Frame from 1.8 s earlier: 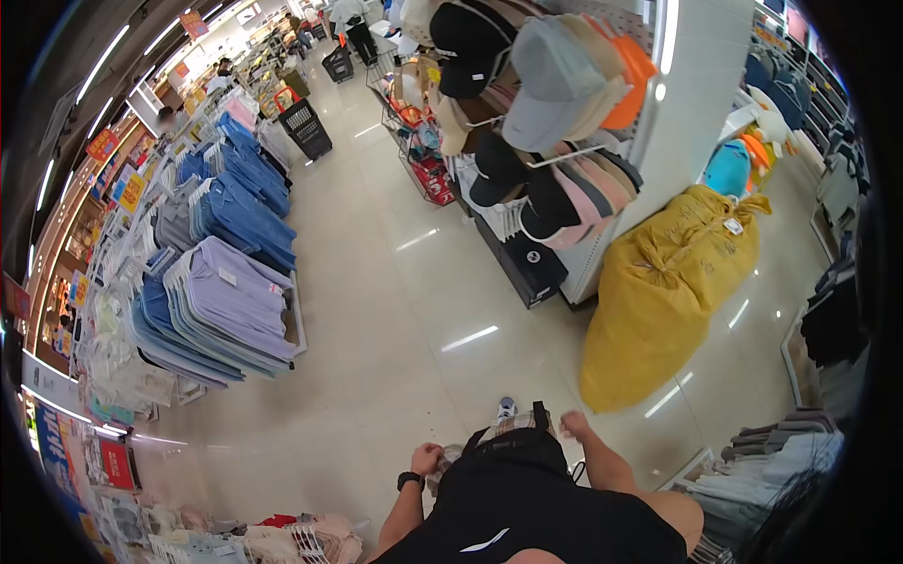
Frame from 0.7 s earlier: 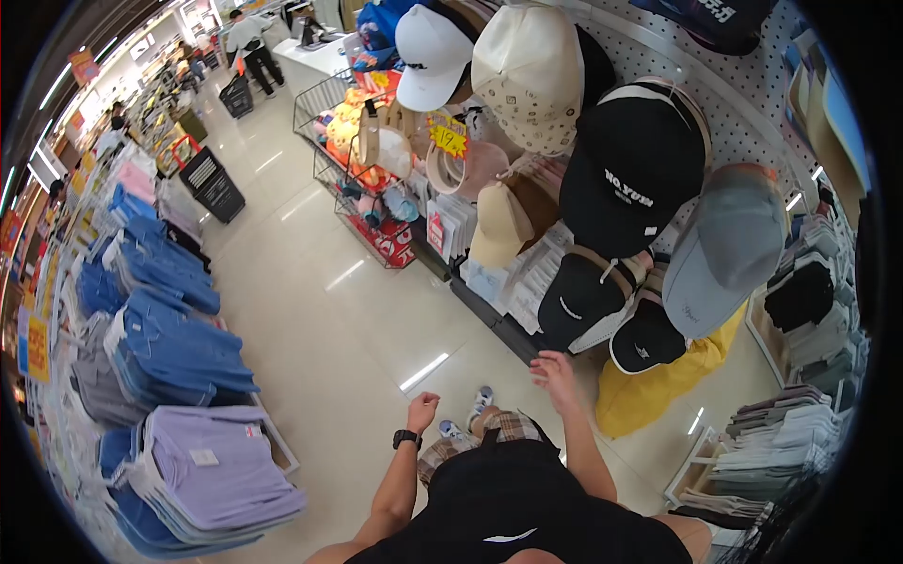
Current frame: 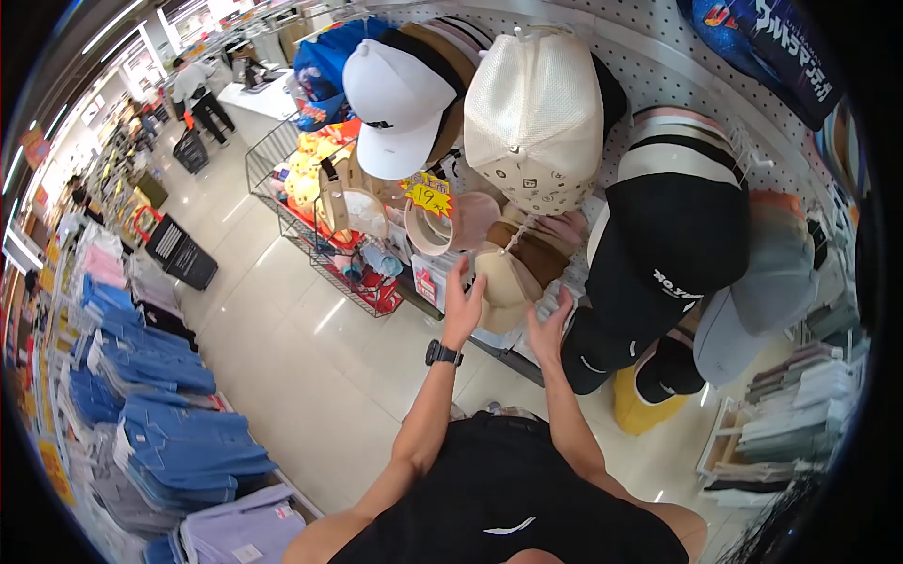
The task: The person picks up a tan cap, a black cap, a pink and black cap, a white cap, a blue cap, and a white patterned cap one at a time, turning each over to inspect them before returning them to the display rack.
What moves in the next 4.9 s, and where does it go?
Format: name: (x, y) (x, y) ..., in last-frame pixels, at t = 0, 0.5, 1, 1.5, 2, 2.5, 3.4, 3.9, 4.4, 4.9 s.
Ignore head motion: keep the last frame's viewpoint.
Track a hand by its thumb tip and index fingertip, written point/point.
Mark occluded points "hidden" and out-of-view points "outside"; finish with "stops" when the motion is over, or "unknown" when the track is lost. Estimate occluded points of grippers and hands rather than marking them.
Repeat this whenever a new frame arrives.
left hand: (480, 277)/(465, 258) (502, 246)/(505, 230) (500, 266)/(495, 241) (510, 256)/(504, 243) (494, 257)/(477, 232) (478, 268)/(479, 265) (474, 275)/(473, 279) (474, 277)/(474, 278) (478, 272)/(479, 269) (480, 263)/(480, 257)
right hand: (529, 306)/(561, 288) (509, 263)/(544, 248) (514, 275)/(536, 266) (532, 273)/(537, 271) (527, 278)/(557, 283) (516, 297)/(542, 300) (528, 309)/(522, 305) (528, 308)/(520, 308) (533, 303)/(527, 300) (524, 297)/(518, 297)

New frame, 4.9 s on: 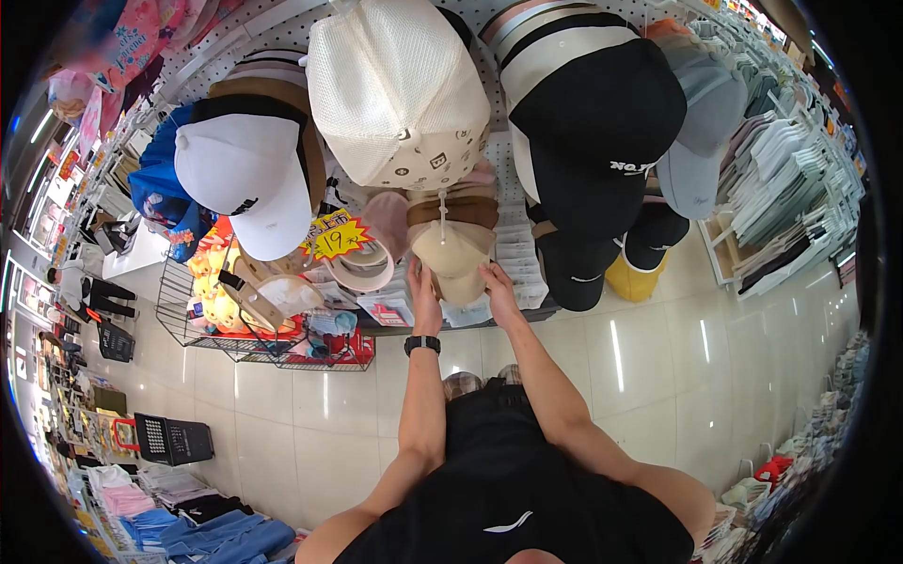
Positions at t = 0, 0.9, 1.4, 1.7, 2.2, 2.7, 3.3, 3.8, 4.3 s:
tan cap with H logo: (453, 258) (458, 257) (460, 256) (460, 258) (466, 266) (469, 285) (467, 289) stops
left hand: (422, 265)/(417, 259) (423, 274)/(429, 278) (423, 274)/(415, 269) (425, 278)/(409, 268) (433, 289)/(430, 285) (436, 306)/(438, 305) (438, 314)/(432, 308) (431, 320)/(429, 316) (438, 321)/(451, 311)
right hand: (482, 265)/(477, 269) (501, 260)/(489, 262) (506, 263)/(497, 268) (503, 270)/(499, 279) (510, 274)/(520, 262) (511, 295)/(511, 280) (511, 307)/(511, 287) stops

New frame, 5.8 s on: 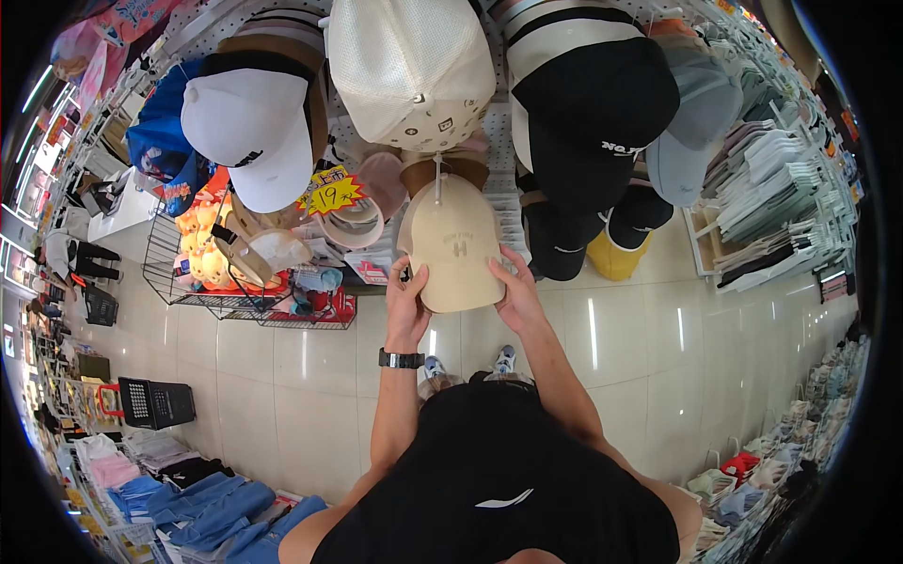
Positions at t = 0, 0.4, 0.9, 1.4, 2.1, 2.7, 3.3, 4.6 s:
right hand: (494, 261)/(497, 246) (495, 255)/(500, 244) (495, 259)/(493, 251) (491, 263)/(491, 255) (490, 265)/(491, 257) (486, 264)/(490, 256) (484, 266)/(489, 258) (486, 275)/(478, 266)

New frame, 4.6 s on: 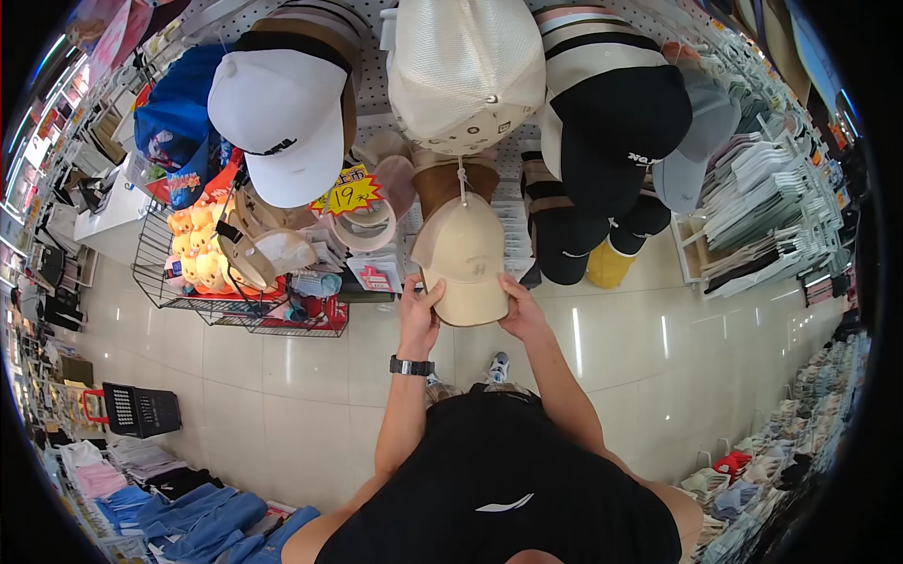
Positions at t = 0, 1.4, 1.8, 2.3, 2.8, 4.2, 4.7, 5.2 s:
tan cap with H logo: (463, 259) (450, 274) (451, 265) (455, 242) (478, 228) stops
black cap with small white lettering: (567, 245) (567, 245) (567, 245) (567, 245) (567, 245) (591, 246) (590, 244) (584, 251)
left hand: (440, 282)/(430, 275) (425, 288)/(417, 278) (423, 276)/(418, 264) (425, 257)/(419, 248) (465, 294)/(457, 289) (560, 272)/(548, 260) (549, 272)/(551, 265) (557, 275)/(556, 266)
right hand: (502, 279)/(492, 270) (483, 295)/(483, 285) (479, 287)/(482, 281) (479, 264)/(480, 264) (544, 287)/(546, 281) (619, 272)/(615, 264) (616, 271)/(609, 262) (604, 279)/(602, 268)

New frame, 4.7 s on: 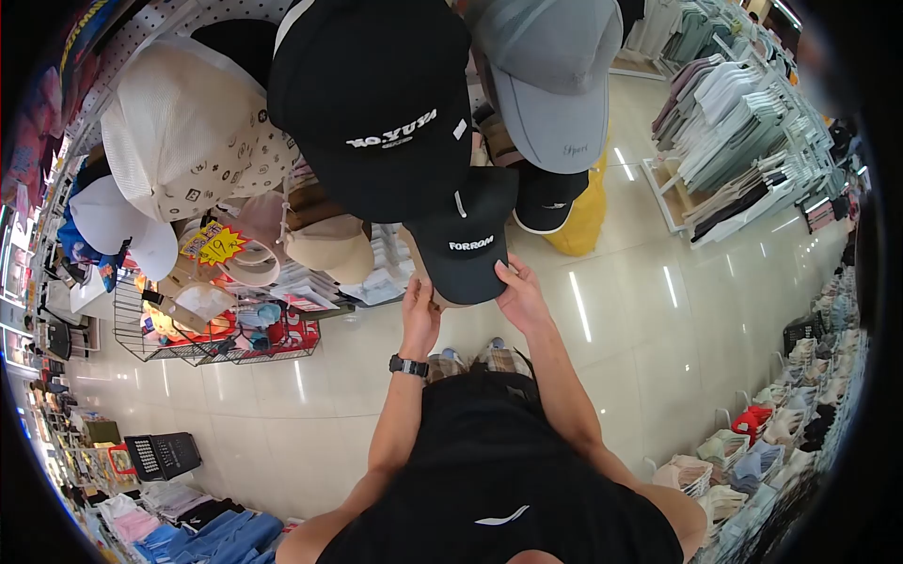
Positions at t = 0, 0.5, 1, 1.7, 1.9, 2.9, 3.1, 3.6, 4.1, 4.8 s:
black cap with small white lettering: (463, 237) (458, 247) (457, 252) (454, 253) (456, 256) (456, 254) (457, 253) (452, 238) (464, 227) (464, 227)
left hand: (423, 279)/(429, 269) (425, 283)/(430, 271) (428, 288)/(429, 273) (427, 284)/(425, 274) (429, 284)/(426, 274) (433, 285)/(428, 276) (433, 281)/(429, 271) (425, 261)/(416, 253) (445, 271)/(438, 270) (539, 216)/(515, 208)
right hand: (500, 264)/(494, 254) (487, 277)/(496, 260) (487, 279)/(496, 262) (482, 284)/(497, 264) (485, 285)/(500, 270) (486, 284)/(497, 272) (485, 281)/(495, 268) (508, 276)/(514, 266) (565, 245)/(567, 239) (574, 208)/(571, 194)

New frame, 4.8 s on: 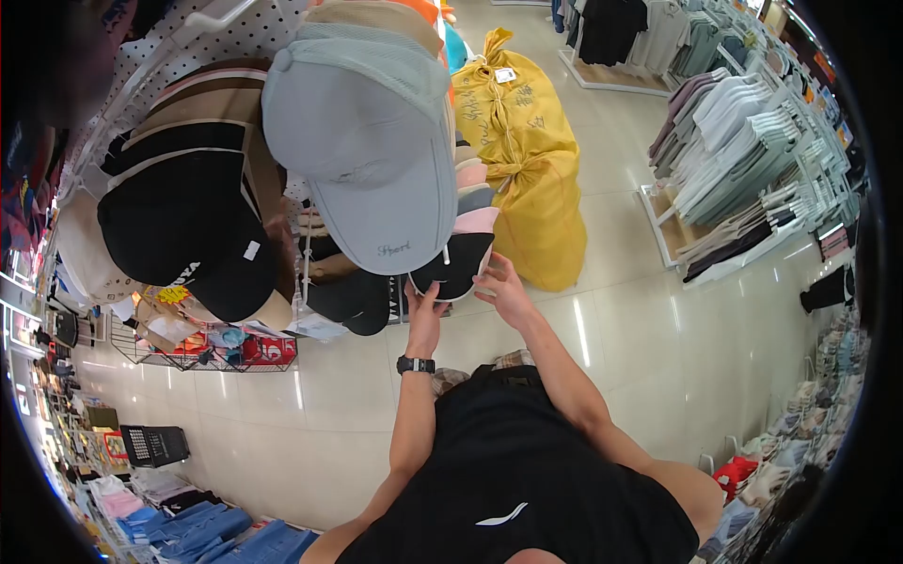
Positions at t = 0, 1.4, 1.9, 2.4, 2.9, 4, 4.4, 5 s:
pink and black cap with bear logo: (451, 264) (470, 288) (471, 291) (478, 294) (478, 299) (470, 274) (462, 270) (461, 268)
left hand: (435, 285)/(421, 272) (437, 321)/(444, 317) (451, 327)/(442, 316) (457, 329)/(451, 327) (460, 330)/(448, 332) (455, 307)/(442, 308) (448, 304)/(433, 304) (447, 294)/(432, 292)
right hand: (476, 278)/(491, 254) (504, 310)/(507, 286) (508, 308)/(512, 292) (516, 304)/(520, 292) (516, 308)/(523, 293) (503, 288)/(509, 271) (491, 284)/(498, 268) (490, 278)/(496, 259)

